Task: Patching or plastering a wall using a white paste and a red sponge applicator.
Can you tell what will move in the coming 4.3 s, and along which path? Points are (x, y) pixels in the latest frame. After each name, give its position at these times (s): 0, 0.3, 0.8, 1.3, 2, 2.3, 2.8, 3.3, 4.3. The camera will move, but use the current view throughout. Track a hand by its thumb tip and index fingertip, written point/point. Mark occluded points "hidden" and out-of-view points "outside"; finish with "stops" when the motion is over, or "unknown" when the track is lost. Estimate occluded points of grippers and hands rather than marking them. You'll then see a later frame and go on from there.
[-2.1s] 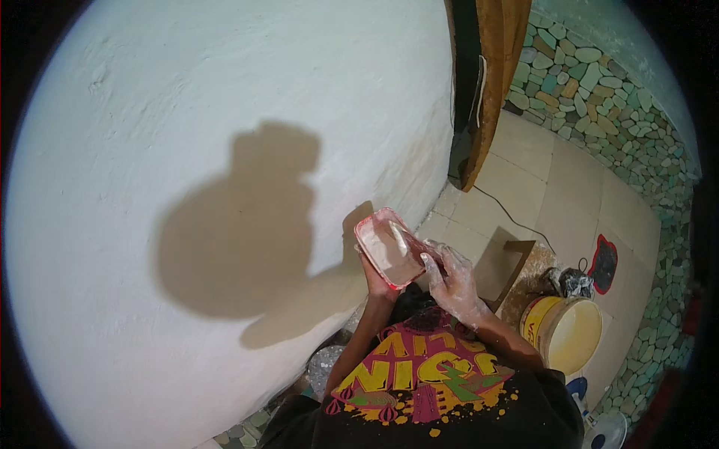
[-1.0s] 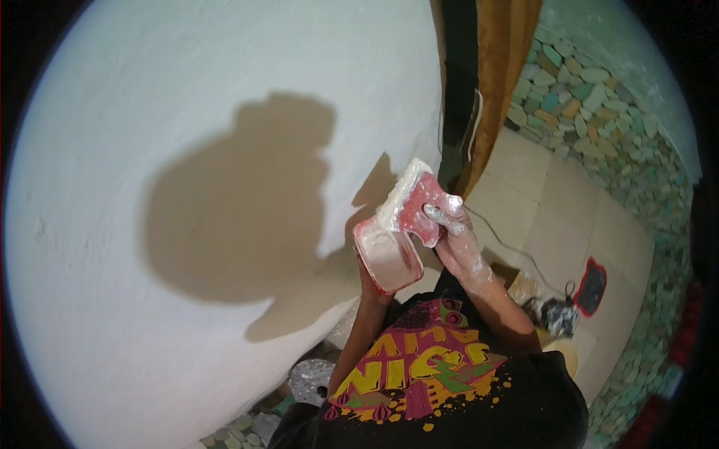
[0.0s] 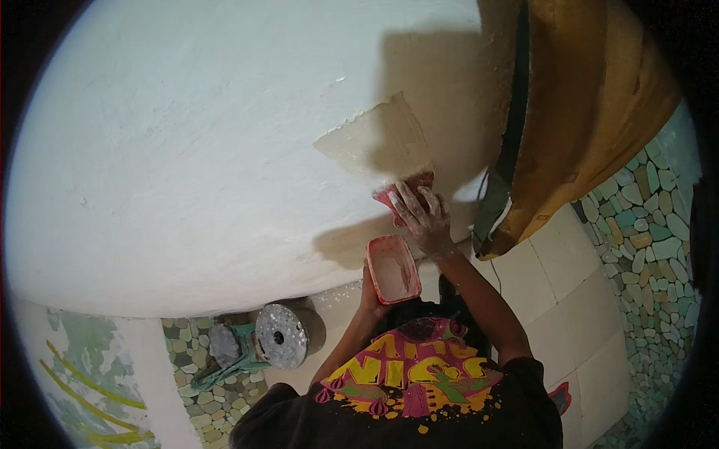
red plastic tub of paste: (393, 269) (373, 270) (268, 285) (217, 299) (268, 281) (261, 281) (253, 279) (263, 279) (269, 274)
red putty scraper: (402, 191) (393, 201) (210, 186) (157, 248) (263, 219) (239, 212) (195, 235) (239, 203) (248, 186)
left hand: (366, 256)/(396, 248) (347, 256)/(376, 249) (255, 262)/(274, 264) (208, 275)/(226, 282) (250, 262)/(275, 258) (244, 263)/(266, 259) (240, 260)/(259, 256) (247, 259)/(269, 257) (253, 256)/(276, 255)
right hand: (407, 210)/(393, 193) (394, 228)/(386, 200) (227, 211)/(203, 189) (165, 262)/(152, 243) (263, 235)/(263, 210) (245, 235)/(238, 214) (201, 249)/(192, 231) (244, 216)/(228, 206) (253, 196)/(234, 190)

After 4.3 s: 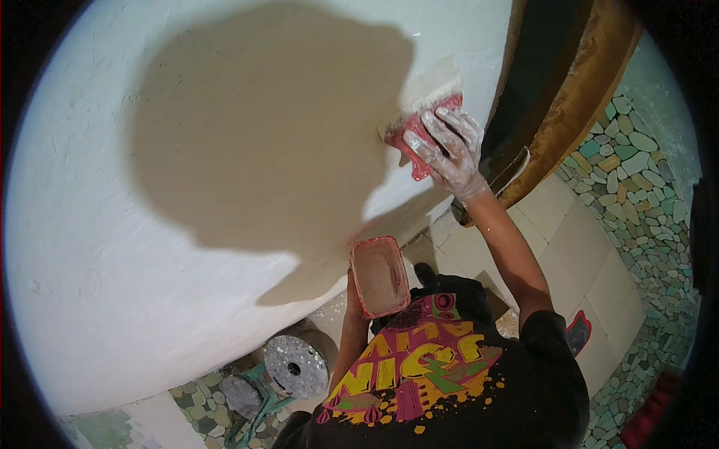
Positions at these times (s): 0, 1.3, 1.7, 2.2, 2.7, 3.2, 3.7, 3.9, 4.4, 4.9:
red putty scraper: (424, 130) (421, 186) (414, 153) (413, 199) (399, 163) (419, 165) (389, 200) (433, 156) (419, 183) (419, 189)
right hand: (418, 148)/(405, 137) (424, 203)/(409, 194) (414, 178)/(399, 171) (417, 218)/(406, 205) (404, 181)/(391, 152) (425, 180)/(413, 156) (408, 209)/(381, 192) (444, 180)/(434, 146) (434, 198)/(419, 172) (419, 203)/(420, 177)

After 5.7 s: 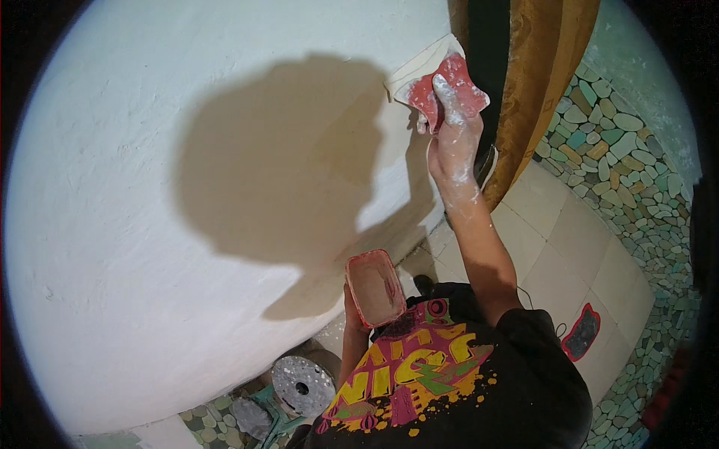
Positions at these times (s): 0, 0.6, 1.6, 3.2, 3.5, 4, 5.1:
red plastic tub of paste: (375, 287) (372, 278) (377, 270) (372, 276) (376, 275) (368, 280) (389, 268)
red putty scraper: (437, 85) (430, 144) (421, 142) (362, 167) (444, 108) (393, 180) (431, 156)
left hand: (346, 275)/(373, 261) (343, 264)/(368, 252) (350, 255)/(373, 245) (346, 265)/(370, 253) (350, 263)/(375, 251) (341, 266)/(366, 255) (363, 252)/(383, 244)
right hand: (439, 86)/(437, 77) (435, 143)/(432, 138) (425, 162)/(419, 133) (380, 163)/(361, 141) (445, 126)/(440, 105) (396, 182)/(386, 166) (434, 168)/(426, 154)

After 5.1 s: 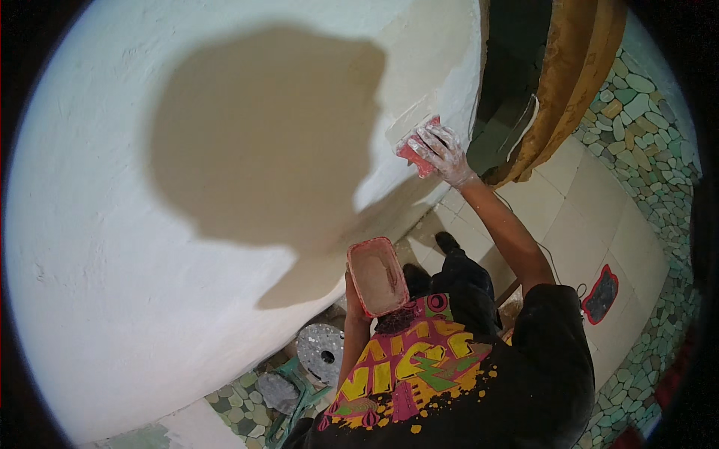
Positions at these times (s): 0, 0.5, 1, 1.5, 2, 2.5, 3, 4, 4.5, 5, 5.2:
red plastic tub of paste: (377, 276) (383, 271) (376, 302) (375, 293) (385, 274) (380, 280) (376, 286) (375, 279) (359, 283) stops
red putty scraper: (418, 144) (487, 103) (472, 143) (489, 119) (474, 108) (478, 147) (472, 149) (444, 166) (436, 142) (415, 171) (411, 145)
left hand: (347, 262)/(371, 248) (351, 263)/(375, 247) (350, 296)/(370, 280) (351, 286)/(367, 271) (359, 268)/(376, 253) (355, 271)/(373, 258) (350, 282)/(368, 267) (350, 274)/(370, 259) (334, 280)/(351, 265) stops
right hand: (424, 157)/(410, 143) (481, 118)/(483, 105) (476, 153)/(472, 133) (491, 130)/(488, 112) (477, 123)/(473, 101) (474, 159)/(474, 138) (475, 163)/(473, 144) (451, 177)/(440, 160) (436, 156)/(433, 134) (423, 182)/(415, 165) (426, 154)/(410, 147)

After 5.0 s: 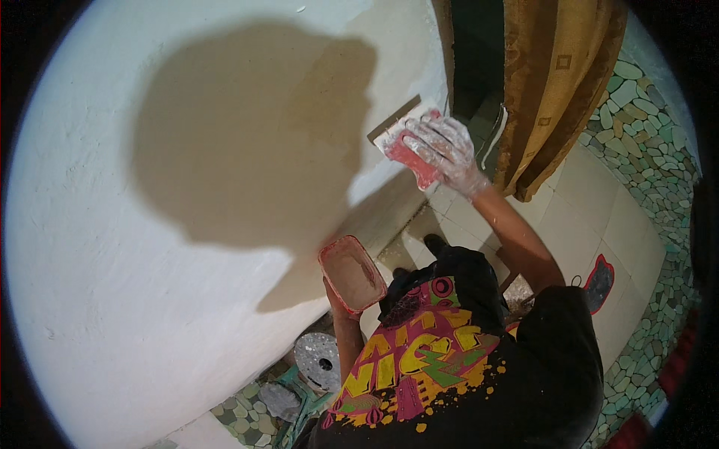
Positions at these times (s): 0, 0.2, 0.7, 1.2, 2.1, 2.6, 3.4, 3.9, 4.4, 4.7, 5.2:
red plastic tub of paste: (353, 273) (355, 273) (356, 265) (344, 273) (360, 272) (361, 259) (363, 257) (377, 260) (373, 250) (368, 257) (374, 250)
red putty scraper: (410, 146) (404, 121) (416, 154) (382, 104) (421, 98) (448, 94) (417, 120) (443, 107) (450, 76) (422, 106) (416, 142)
left hand: (325, 270)/(342, 253) (330, 270)/(346, 254) (329, 261)/(350, 245) (319, 268)/(338, 253) (335, 265)/(351, 250) (336, 252)/(354, 238) (338, 249)/(358, 235) (350, 252)/(366, 239) (347, 242)/(365, 229) (342, 250)/(363, 236) (347, 240)/(369, 229)
right hand: (419, 158)/(409, 139) (420, 132)/(403, 122) (426, 168)/(414, 150) (388, 124)/(382, 105) (431, 107)/(414, 91) (452, 109)/(447, 89) (427, 130)/(419, 108) (444, 117)/(438, 98) (453, 90)/(449, 73) (427, 119)/(423, 100) (417, 150)/(411, 131)

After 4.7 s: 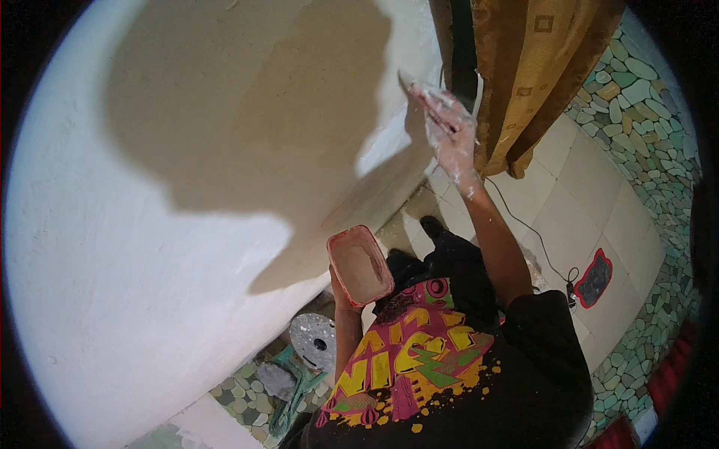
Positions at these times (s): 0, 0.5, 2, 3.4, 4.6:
red plastic tub of paste: (359, 265) (367, 255) (359, 254) (350, 272) (361, 284)
red putty scraper: (422, 99) (415, 141) (376, 151) (373, 171) (416, 183)
left hand: (332, 257)/(355, 241) (338, 245)/(361, 231) (333, 245)/(355, 233) (325, 265)/(346, 251) (337, 277)/(355, 264)
right hand: (428, 114)/(423, 91) (415, 148)/(408, 128) (388, 163)/(375, 142) (377, 176)/(372, 155) (413, 192)/(411, 177)

